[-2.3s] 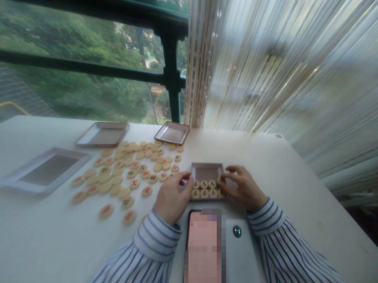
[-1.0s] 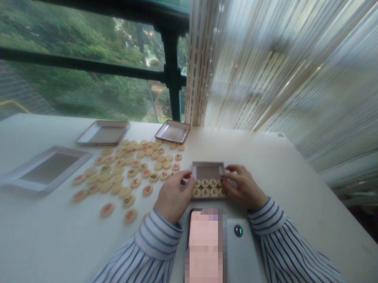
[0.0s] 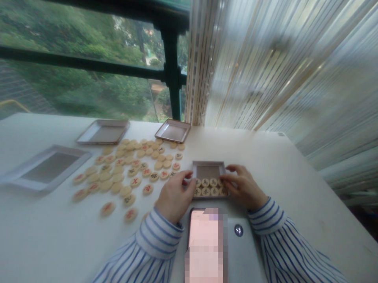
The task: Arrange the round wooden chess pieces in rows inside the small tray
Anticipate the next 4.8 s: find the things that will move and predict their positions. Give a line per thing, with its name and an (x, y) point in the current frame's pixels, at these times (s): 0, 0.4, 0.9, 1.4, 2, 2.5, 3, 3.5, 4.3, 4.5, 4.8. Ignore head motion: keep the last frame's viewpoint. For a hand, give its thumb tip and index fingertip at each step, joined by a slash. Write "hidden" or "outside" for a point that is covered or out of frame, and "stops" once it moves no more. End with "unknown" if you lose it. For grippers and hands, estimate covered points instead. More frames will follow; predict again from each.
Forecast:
left hand: (195, 180)/(194, 173) (195, 180)/(194, 173) (195, 181)/(193, 173) (195, 181)/(193, 173) (195, 181)/(194, 174) (195, 181)/(193, 174) (188, 176)/(187, 169) (167, 175)/(164, 167) (173, 178)/(176, 168) stops

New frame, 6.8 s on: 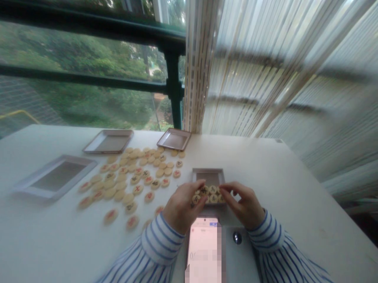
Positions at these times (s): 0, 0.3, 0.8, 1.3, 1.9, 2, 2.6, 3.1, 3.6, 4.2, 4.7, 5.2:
round wooden chess piece with black character: (204, 191) (211, 196) (214, 197) (214, 193) (213, 194) (214, 194) (212, 194) (212, 195) (221, 186) (221, 178) stops
left hand: (203, 197)/(205, 183) (210, 203)/(212, 188) (212, 205)/(217, 192) (209, 202)/(211, 192) (208, 201)/(212, 191) (208, 201)/(213, 191) (207, 198)/(212, 191) (208, 199)/(212, 192) (195, 188)/(195, 181) stops
right hand: (223, 193)/(219, 190) (221, 196)/(216, 192) (219, 198)/(214, 195) (219, 197)/(215, 191) (218, 202)/(213, 190) (218, 202)/(214, 191) (218, 205)/(214, 192) (215, 206)/(213, 193) (224, 194)/(222, 185) (224, 183)/(223, 178) (221, 182)/(221, 178) (220, 182)/(220, 180)

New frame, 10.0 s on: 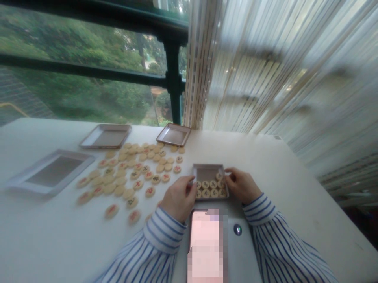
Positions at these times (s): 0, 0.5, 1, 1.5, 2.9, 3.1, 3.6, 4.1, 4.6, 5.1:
round wooden chess piece with dark character: (132, 203) (132, 203) (132, 203) (132, 203) (132, 203) (132, 203) (130, 203) (129, 199) (141, 195) (164, 188)
left hand: (197, 185)/(196, 178) (195, 184)/(196, 177) (166, 208)/(165, 194) (144, 231)/(137, 210) (132, 217)/(127, 205) (129, 212)/(125, 201) (132, 204)/(130, 201) (130, 202)/(130, 195) (142, 199)/(137, 189) (165, 193)/(162, 182)
right hand: (227, 177)/(223, 173) (228, 177)/(225, 172) (234, 174)/(230, 170) (203, 201)/(198, 195) (157, 205)/(162, 199) (151, 206)/(157, 198) (152, 201)/(154, 194) (153, 199)/(155, 189) (166, 188)/(165, 184) (192, 179)/(189, 176)

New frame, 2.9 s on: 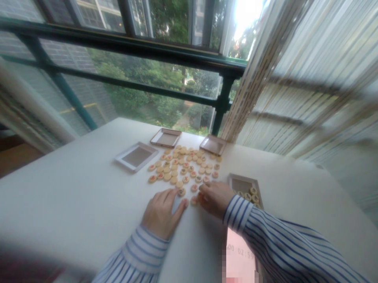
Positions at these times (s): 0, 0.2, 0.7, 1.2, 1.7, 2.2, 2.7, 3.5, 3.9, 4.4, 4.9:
round wooden chess piece with dark character: (181, 192) (181, 192) (181, 191) (181, 187) (193, 185) (212, 185) (242, 186) (248, 191) (248, 192) (247, 191) (246, 189)
left hand: (184, 201)/(180, 191) (181, 197)/(178, 188) (183, 192)/(181, 189) (183, 189)/(182, 185) (195, 189)/(193, 180) (213, 189)/(212, 180) (242, 191)/(243, 180) (249, 196)/(248, 188) (250, 193)/(248, 192) (246, 189)/(247, 189) (244, 187)/(244, 186)
right hand: (201, 198)/(203, 195) (199, 197)/(201, 193) (199, 194)/(199, 189) (201, 192)/(200, 185) (213, 185)/(210, 182) (237, 182)/(233, 180) (251, 189)/(247, 186) (254, 195)/(249, 192) (253, 199)/(247, 194) (252, 200)/(249, 192) (248, 197)/(245, 187)

